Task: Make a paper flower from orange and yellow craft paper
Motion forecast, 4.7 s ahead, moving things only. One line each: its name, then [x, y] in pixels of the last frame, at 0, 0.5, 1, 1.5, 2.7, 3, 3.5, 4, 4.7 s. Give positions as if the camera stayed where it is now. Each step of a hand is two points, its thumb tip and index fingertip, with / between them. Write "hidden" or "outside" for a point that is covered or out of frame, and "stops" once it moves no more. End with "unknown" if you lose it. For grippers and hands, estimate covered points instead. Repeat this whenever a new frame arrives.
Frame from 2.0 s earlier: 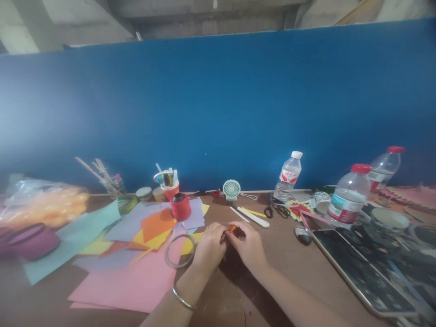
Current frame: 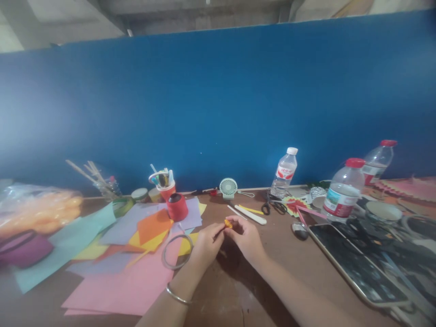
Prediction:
small folded orange paper piece: [228, 223] [226, 226] [227, 225] [230, 230] [228, 232] [228, 231] [228, 228] [227, 227] [224, 231]
left hand: [224, 233]/[232, 229] [221, 231]/[229, 229] [226, 232]/[230, 229] [226, 233]/[230, 233] [226, 232]/[229, 231] [226, 232]/[223, 223] [221, 225]/[219, 223] [224, 228]/[221, 223] [222, 233]/[222, 230]
right hand: [227, 230]/[227, 220] [224, 232]/[224, 224] [227, 229]/[226, 225] [230, 231]/[229, 229] [232, 234]/[231, 234] [233, 234]/[234, 237] [233, 231]/[233, 236] [233, 231]/[233, 236] [230, 236]/[233, 243]

